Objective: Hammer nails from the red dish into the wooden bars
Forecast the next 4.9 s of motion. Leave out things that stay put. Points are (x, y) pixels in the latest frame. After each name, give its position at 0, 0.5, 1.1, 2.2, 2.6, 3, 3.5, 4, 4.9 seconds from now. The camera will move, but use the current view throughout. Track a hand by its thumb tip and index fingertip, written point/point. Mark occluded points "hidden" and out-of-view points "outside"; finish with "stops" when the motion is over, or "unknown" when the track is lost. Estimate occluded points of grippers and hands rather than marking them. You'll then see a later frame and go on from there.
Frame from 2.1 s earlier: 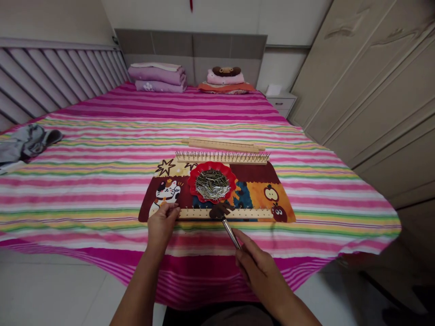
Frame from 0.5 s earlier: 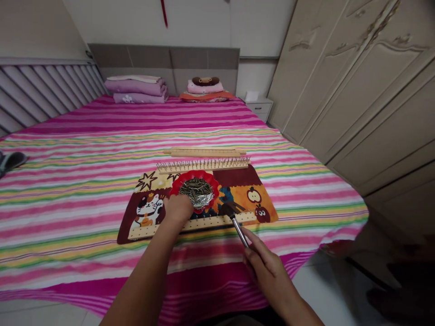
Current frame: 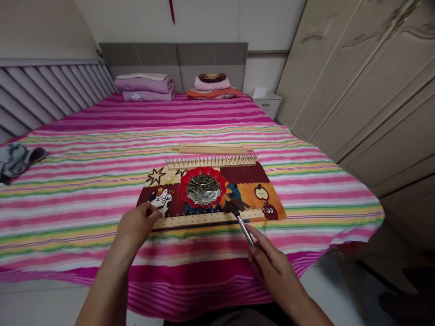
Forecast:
claw hammer: (243, 227) (239, 231) (233, 234) (168, 227) (215, 225) (249, 224) (247, 225) (242, 228) (225, 236)
steel nail: (160, 212) (159, 215) (160, 216) (162, 221) hidden hidden hidden hidden hidden
steel nail: hidden hidden hidden hidden hidden hidden hidden (164, 189) (151, 219)
left hand: (159, 211)/(156, 217) (158, 219)/(154, 225) (163, 215)/(161, 216) (163, 220)/(164, 221) (163, 220)/(162, 216) (187, 196)/(190, 196) (191, 192)/(192, 194) (165, 190)/(163, 186) (154, 218)/(152, 221)
right hand: (252, 244)/(244, 226) (246, 250)/(239, 231) (240, 252)/(233, 232) (179, 238)/(163, 221) (224, 242)/(215, 222) (258, 241)/(250, 224) (256, 242)/(248, 224) (251, 246)/(244, 228) (232, 254)/(227, 235)

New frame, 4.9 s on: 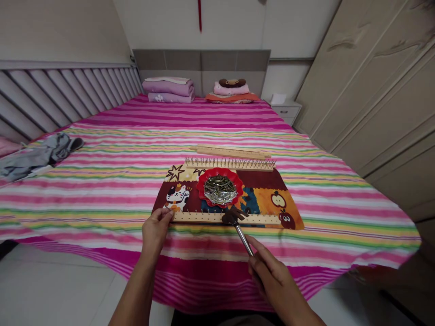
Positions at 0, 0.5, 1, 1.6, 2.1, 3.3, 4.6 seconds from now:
claw hammer: (242, 236) (244, 238) (245, 239) (248, 240) (246, 238) (239, 243) (253, 245)
wooden bar with rows of holes: (222, 218) (220, 218) (220, 219) (237, 219) stops
steel nail: (171, 211) hidden hidden hidden (194, 213) hidden hidden
left hand: (174, 210)/(172, 212) (158, 213)/(156, 215) (162, 214)/(159, 216) (183, 213)/(182, 214) (195, 213)/(195, 216) (196, 210)/(196, 207) (188, 210)/(184, 206)
right hand: (250, 254)/(244, 235) (252, 255)/(245, 237) (254, 258)/(247, 238) (258, 259)/(250, 238) (254, 257)/(246, 238) (249, 261)/(239, 239) (263, 266)/(253, 243)

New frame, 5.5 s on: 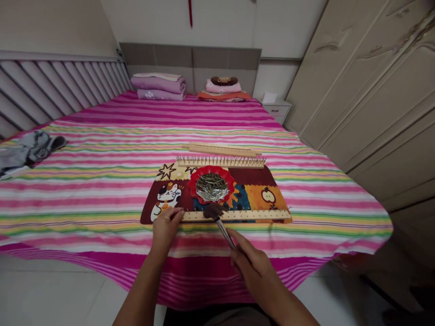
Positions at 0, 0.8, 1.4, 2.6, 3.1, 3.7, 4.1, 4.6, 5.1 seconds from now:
claw hammer: (224, 232) (221, 225) (260, 230) (229, 227) (190, 218) (211, 226) (247, 254) (243, 257) (270, 251)
wooden bar with rows of holes: (232, 216) (232, 216) (232, 216) (232, 216) (232, 216) (232, 216) (226, 213) (195, 212) (205, 211)
left hand: (183, 211)/(183, 211) (182, 211)/(181, 207) (203, 188)/(205, 191) (175, 209)/(174, 209) (176, 213)/(177, 213) (178, 215)/(175, 208) (185, 219)/(182, 198) (152, 220)/(152, 201) (185, 193)/(182, 191)
right hand: (233, 249)/(223, 229) (231, 242)/(222, 222) (270, 247)/(261, 230) (237, 244)/(230, 226) (200, 231)/(187, 213) (221, 243)/(211, 223) (256, 274)/(245, 250) (253, 278)/(242, 253) (280, 268)/(266, 249)

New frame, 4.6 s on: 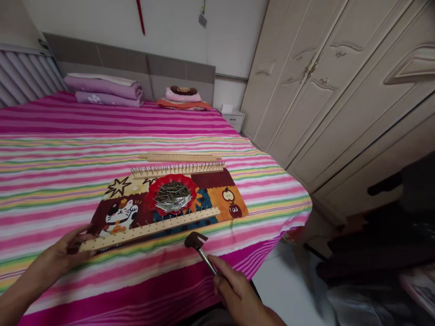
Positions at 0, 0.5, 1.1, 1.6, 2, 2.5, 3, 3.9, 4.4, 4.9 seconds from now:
claw hammer: (206, 260) (230, 247) (249, 236) (254, 234) (256, 234) (259, 234) (256, 237) (248, 223) (242, 213) (252, 221)
wooden bar with rows of holes: (156, 227) (168, 224) stops
steel nail: hidden hidden hidden (169, 200) (173, 197) (210, 208) (213, 208) (215, 210) (214, 210) hidden
left hand: (98, 250)/(97, 227) (140, 209)/(137, 207) (176, 202)/(176, 205) (173, 197)/(167, 201) (176, 195)/(171, 196) (213, 209)/(206, 206) (217, 207)/(209, 205) (217, 210)/(214, 211) (215, 211)/(214, 213) (185, 202)/(184, 203)
right hand: (215, 278)/(205, 257) (237, 260)/(228, 246) (256, 245)/(248, 237) (259, 244)/(251, 237) (262, 245)/(254, 238) (265, 243)/(256, 235) (261, 246)/(253, 237) (255, 234)/(244, 221) (251, 225)/(239, 209) (261, 231)/(250, 220)

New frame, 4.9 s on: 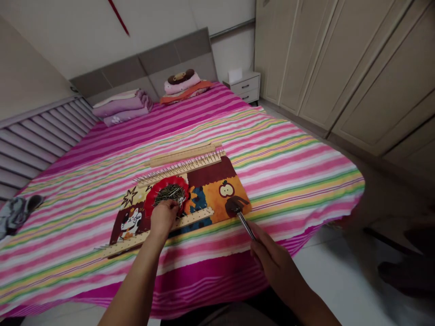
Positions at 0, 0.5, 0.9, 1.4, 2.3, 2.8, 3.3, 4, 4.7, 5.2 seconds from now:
claw hammer: (245, 224) (248, 227) (247, 226) (249, 227) (246, 230) (217, 221) (221, 219) (246, 225) stops
steel nail: hidden (174, 202) (167, 200) (194, 213) (201, 213) (203, 213) (203, 214) hidden hidden hidden
steel nail: hidden hidden hidden hidden hidden hidden hidden hidden (158, 204) (192, 221)
left hand: (177, 206)/(178, 206) (176, 202)/(173, 205) (169, 199)/(166, 202) (196, 213)/(193, 214) (203, 213)/(202, 213) (203, 213)/(204, 213) (203, 216)/(203, 214) (177, 207)/(177, 211) (159, 204)/(157, 201) (194, 222)/(190, 217)
right hand: (253, 239)/(245, 221) (256, 240)/(247, 224) (254, 243)/(247, 227) (256, 242)/(249, 227) (253, 245)/(245, 228) (228, 236)/(216, 217) (231, 235)/(220, 216) (252, 240)/(246, 223) (253, 244)/(246, 228) (253, 244)/(245, 227)

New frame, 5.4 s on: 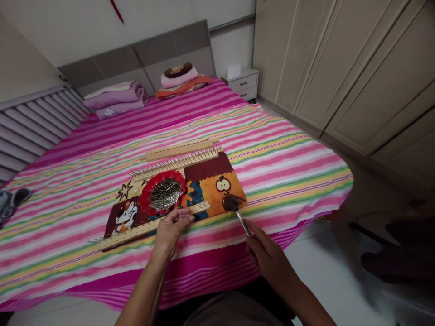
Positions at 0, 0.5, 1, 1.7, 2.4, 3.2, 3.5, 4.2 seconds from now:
claw hammer: (242, 221) (243, 222) (241, 224) (206, 215) (234, 216) (236, 221) stops
steel nail: hidden hidden hidden hidden hidden hidden (165, 197) (183, 212)
left hand: (194, 216)/(190, 212) (193, 212)/(188, 210) (193, 208)/(193, 209) (195, 209)/(197, 213) (175, 204)/(176, 204) (174, 203)/(174, 205) (166, 195)/(165, 200) (185, 212)/(182, 213)
right hand: (248, 235)/(241, 221) (250, 237)/(242, 222) (246, 237)/(239, 222) (215, 227)/(204, 211) (240, 231)/(235, 214) (241, 234)/(237, 219) stops

